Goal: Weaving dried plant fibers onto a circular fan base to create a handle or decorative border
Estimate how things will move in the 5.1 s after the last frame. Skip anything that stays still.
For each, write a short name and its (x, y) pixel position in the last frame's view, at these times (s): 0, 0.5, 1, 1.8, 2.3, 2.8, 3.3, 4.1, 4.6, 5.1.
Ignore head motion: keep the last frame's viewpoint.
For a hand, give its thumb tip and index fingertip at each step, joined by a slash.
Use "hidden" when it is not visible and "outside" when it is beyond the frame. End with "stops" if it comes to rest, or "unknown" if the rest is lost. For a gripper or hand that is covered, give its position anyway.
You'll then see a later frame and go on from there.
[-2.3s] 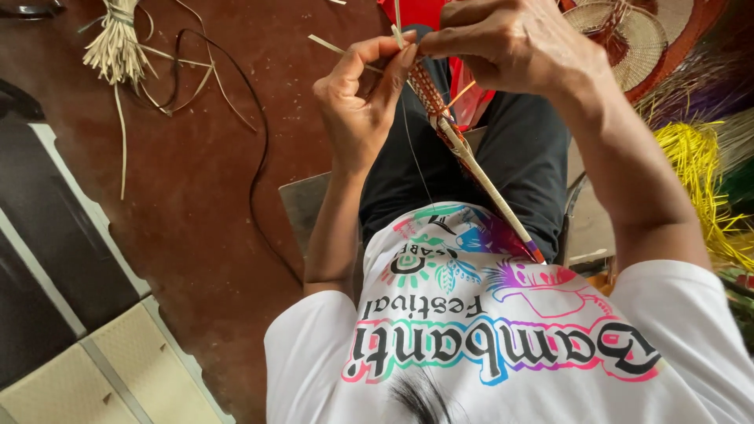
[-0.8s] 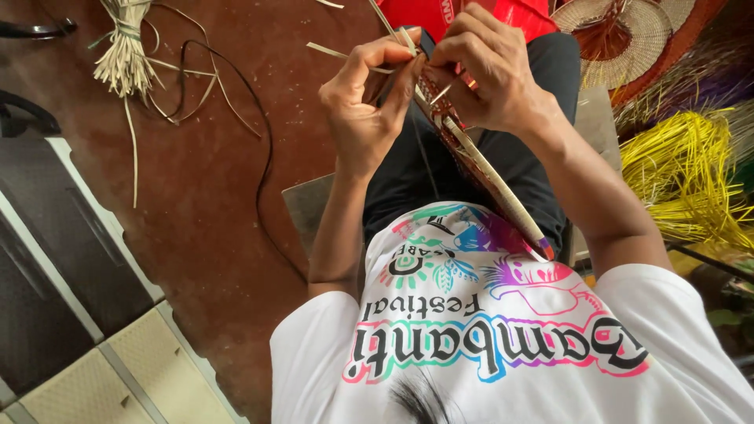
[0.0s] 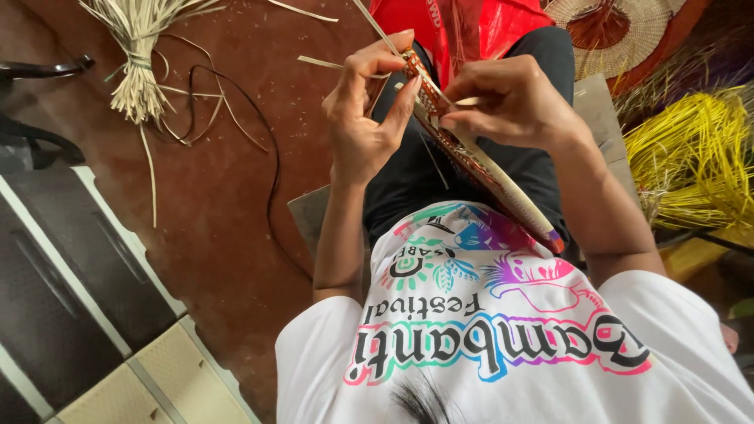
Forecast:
round woven fan with braided handle: (474, 157) (474, 154) (468, 154) (460, 160) (457, 161) stops
left hand: (420, 85)/(401, 68) (407, 72)/(391, 73) (401, 72)/(397, 64) (378, 77)/(368, 81) (374, 76)/(362, 74) (364, 87)/(375, 87) (412, 109)/(405, 107) (361, 81)/(349, 84) (372, 82)/(359, 93) (387, 84)/(372, 86)
right hand: (445, 126)/(454, 114) (455, 76)/(440, 68) (434, 90)/(416, 74) (406, 92)/(393, 78) (401, 87)/(394, 77) (403, 84)/(394, 74) (398, 84)/(393, 73) (396, 88)/(392, 84) (403, 84)/(394, 85) (404, 90)/(393, 82)

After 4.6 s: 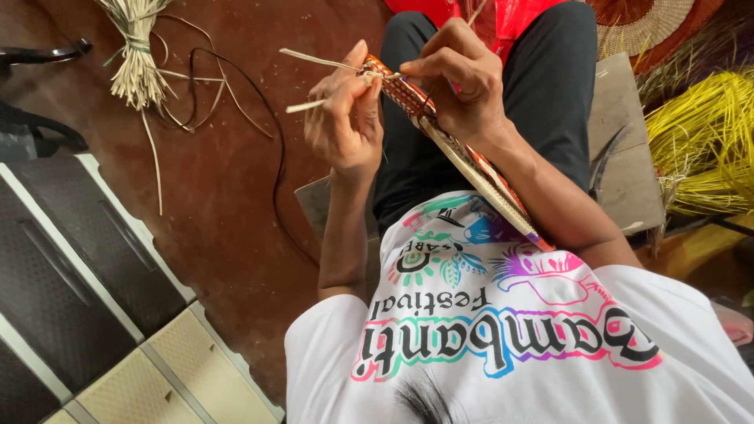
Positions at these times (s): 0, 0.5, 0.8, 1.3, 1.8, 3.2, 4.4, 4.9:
round woven fan with braided handle: (464, 158) (464, 156) (465, 156) (468, 153) (475, 152) (509, 170) (505, 155) (498, 140)
left hand: (380, 71)/(366, 83) (396, 73)/(380, 75) (378, 70)/(366, 72) (384, 69)/(371, 68) (401, 69)/(386, 68) (455, 82)/(451, 74) (469, 60)/(476, 31) (459, 33)/(467, 13)
right hand: (413, 73)/(404, 74) (415, 79)/(403, 71) (410, 70)/(403, 68) (420, 76)/(416, 71) (410, 77)/(419, 71) (480, 103)/(500, 17) (488, 71)/(499, 54) (484, 67)/(483, 38)

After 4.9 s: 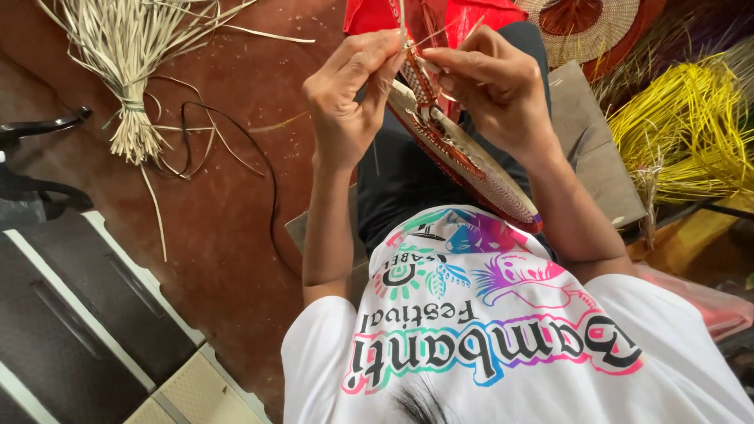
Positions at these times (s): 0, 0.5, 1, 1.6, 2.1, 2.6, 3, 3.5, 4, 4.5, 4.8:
left hand: (403, 57)/(405, 41) (412, 57)/(413, 37) (402, 55)/(401, 41) (400, 57)/(397, 45) (397, 63)/(396, 50) (392, 64)/(393, 53) (385, 44)/(360, 63) (380, 43)/(375, 94) (415, 98)/(409, 100) (416, 104)/(409, 97) (397, 71)/(387, 66)
right hand: (436, 84)/(428, 59) (445, 83)/(428, 59) (433, 85)/(415, 59) (423, 79)/(410, 59) (419, 76)/(411, 65) (413, 81)/(416, 69) (409, 79)/(408, 67) (400, 82)/(401, 70) (402, 76)/(400, 66) (401, 77)/(400, 66) (407, 81)/(405, 70)

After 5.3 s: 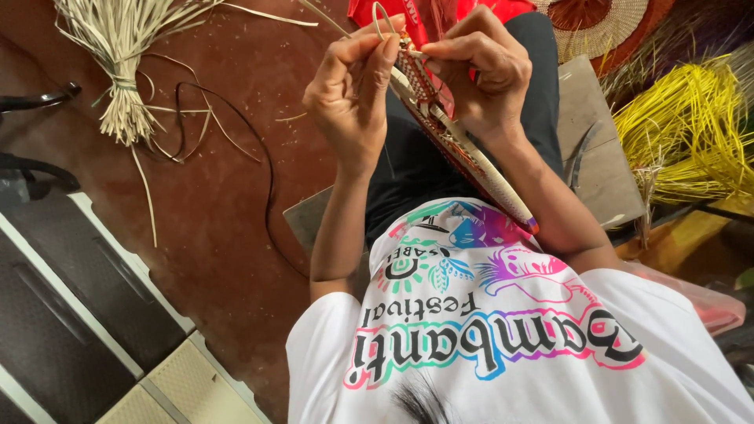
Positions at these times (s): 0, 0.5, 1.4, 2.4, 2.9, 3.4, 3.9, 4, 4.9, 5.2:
left hand: (396, 51)/(387, 44) (407, 52)/(397, 51) (396, 27)/(388, 34) (418, 60)/(405, 55) (409, 60)/(402, 46) (417, 48)/(403, 43) (420, 54)/(406, 46) (420, 56)/(406, 48) (435, 81)/(424, 80) (443, 92)/(424, 85)
right hand: (419, 63)/(424, 57) (425, 71)/(427, 66) (420, 77)/(424, 68) (426, 67)/(438, 64) (444, 124)/(450, 116) (449, 81)/(437, 55) (445, 83)/(427, 60) (444, 81)/(426, 60) (421, 64)/(426, 56) (427, 64)/(429, 50)

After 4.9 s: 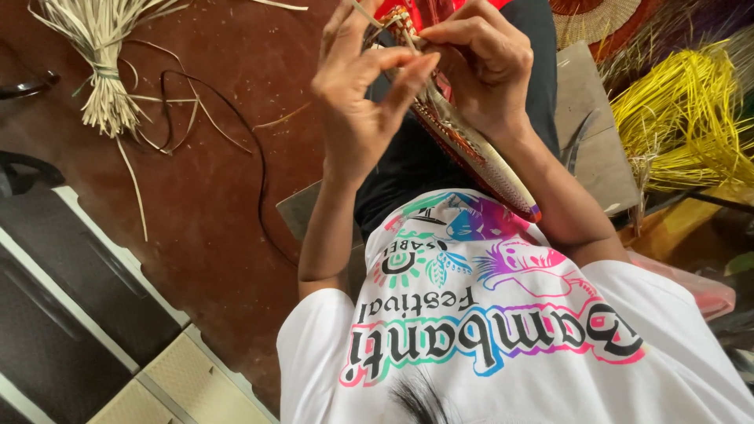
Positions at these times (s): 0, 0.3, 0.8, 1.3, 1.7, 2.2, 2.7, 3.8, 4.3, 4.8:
left hand: (432, 67)/(421, 66) (441, 79)/(421, 72) (402, 35)/(387, 34) (398, 34)/(385, 31) (401, 37)/(385, 39) (414, 45)/(397, 43) (419, 50)/(407, 44) (424, 44)/(413, 33) (432, 44)/(423, 35) (427, 48)/(421, 41)
right hand: (418, 49)/(423, 41) (424, 49)/(426, 34) (426, 46)/(426, 46) (419, 70)/(426, 65) (416, 72)/(429, 66) (413, 71)/(431, 63) (425, 75)/(433, 71) (442, 72)/(434, 49) (447, 66)/(439, 49) (434, 57)/(441, 54)

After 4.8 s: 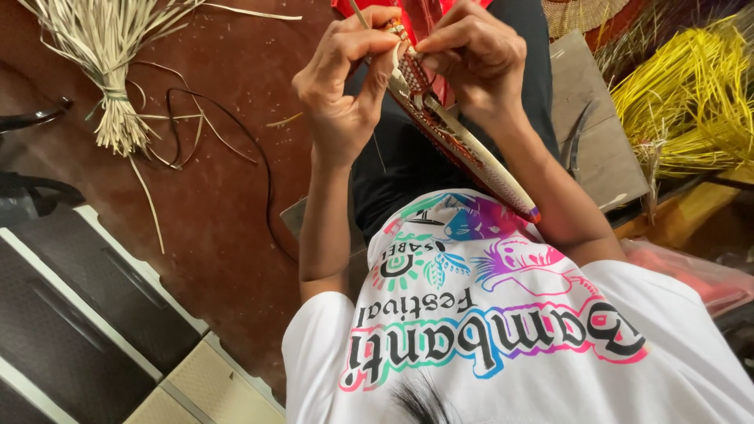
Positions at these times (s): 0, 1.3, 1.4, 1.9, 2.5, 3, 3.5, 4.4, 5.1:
round woven fan with braided handle: (456, 133) (452, 130) (452, 130) (451, 130) (455, 130) (459, 133) (457, 143) (476, 155) (474, 151)
left hand: (405, 50)/(396, 44) (393, 46)/(381, 46) (392, 43)/(381, 44) (405, 47)/(393, 41) (408, 45)/(396, 44) (426, 43)/(397, 48) (432, 51)/(409, 55) (455, 76)/(420, 68) (434, 52)/(429, 31)
right hand: (416, 58)/(422, 54) (407, 53)/(414, 53) (404, 55)/(414, 55) (402, 66)/(428, 52) (426, 83)/(439, 82) (425, 79)/(440, 64) (431, 94)/(449, 100) (436, 75)/(447, 60) (503, 5)/(492, 5)

